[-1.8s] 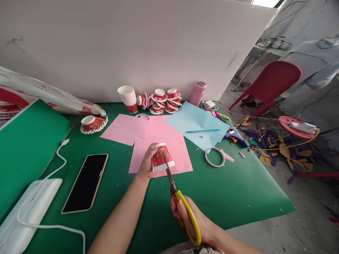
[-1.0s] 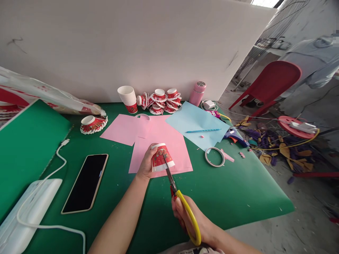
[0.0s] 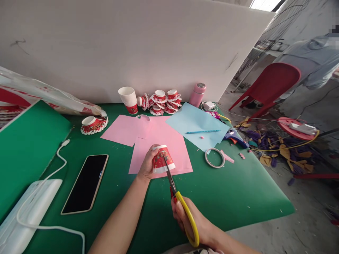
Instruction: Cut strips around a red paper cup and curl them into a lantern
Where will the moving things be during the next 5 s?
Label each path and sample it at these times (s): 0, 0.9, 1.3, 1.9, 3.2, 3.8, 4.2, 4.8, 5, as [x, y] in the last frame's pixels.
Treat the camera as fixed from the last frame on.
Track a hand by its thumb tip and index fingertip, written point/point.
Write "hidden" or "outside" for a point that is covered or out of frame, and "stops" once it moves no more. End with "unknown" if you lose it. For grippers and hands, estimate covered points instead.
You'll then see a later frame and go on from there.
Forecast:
red paper cup: [163, 159] [163, 159] [164, 159] [163, 159] [159, 153] [159, 153] [160, 154] stops
scissors with yellow and red handles: [177, 196] [177, 196] [177, 195] [198, 181] [193, 178] [193, 202] [187, 202] [178, 190] [176, 190]
left hand: [159, 148]/[159, 148] [159, 148]/[160, 148] [159, 148]/[162, 147] [156, 148]/[162, 144] [152, 144]/[161, 143] [152, 144]/[160, 142] [153, 145]/[158, 140] [157, 147]/[160, 145] [158, 147]/[161, 145]

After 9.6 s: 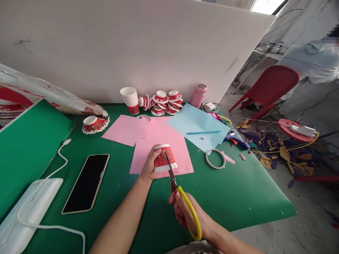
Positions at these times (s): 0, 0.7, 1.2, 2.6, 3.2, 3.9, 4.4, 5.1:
right hand: [177, 190]/[170, 203] [177, 191]/[171, 203] [175, 193]/[174, 204] [178, 194]/[174, 208] [176, 197]/[176, 210] [179, 195]/[178, 217] [178, 196]/[181, 213] [174, 201]/[188, 211]

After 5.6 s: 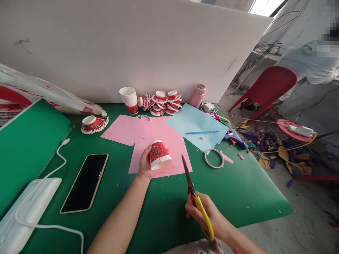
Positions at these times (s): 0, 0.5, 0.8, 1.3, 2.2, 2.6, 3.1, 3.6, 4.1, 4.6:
scissors with yellow and red handles: [195, 198] [198, 197] [191, 204] [182, 195] [180, 191] stops
left hand: [152, 145]/[160, 143] [154, 144]/[162, 143] [155, 145]/[161, 143] [159, 147]/[163, 146] stops
right hand: [186, 203]/[192, 210] [199, 204]/[184, 207] [192, 204]/[183, 222] [183, 194]/[174, 209] [180, 189]/[172, 204] stops

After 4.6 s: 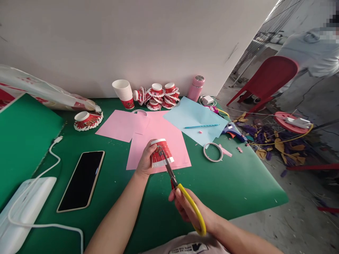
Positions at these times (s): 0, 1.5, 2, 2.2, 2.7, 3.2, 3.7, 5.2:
scissors with yellow and red handles: [177, 187] [178, 189] [178, 189] [178, 189] [178, 190] [178, 190] [179, 190] [193, 200]
right hand: [178, 186]/[170, 200] [177, 187]/[175, 207] [177, 188]/[178, 208] [177, 188]/[179, 211] [177, 189]/[178, 207] [176, 190]/[182, 206] [174, 192]/[185, 205] [190, 205]/[182, 203]

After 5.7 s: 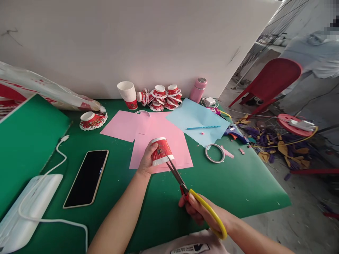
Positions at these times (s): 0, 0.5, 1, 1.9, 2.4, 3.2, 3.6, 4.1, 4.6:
scissors with yellow and red handles: [189, 193] [183, 187] [182, 185] [180, 187] stops
right hand: [189, 191]/[181, 206] [183, 186]/[175, 199] [181, 183]/[173, 196] [180, 186]/[172, 198] [180, 186]/[171, 198] [179, 187]/[171, 200] [178, 188]/[172, 203] [179, 188]/[173, 205] [180, 189]/[176, 205]

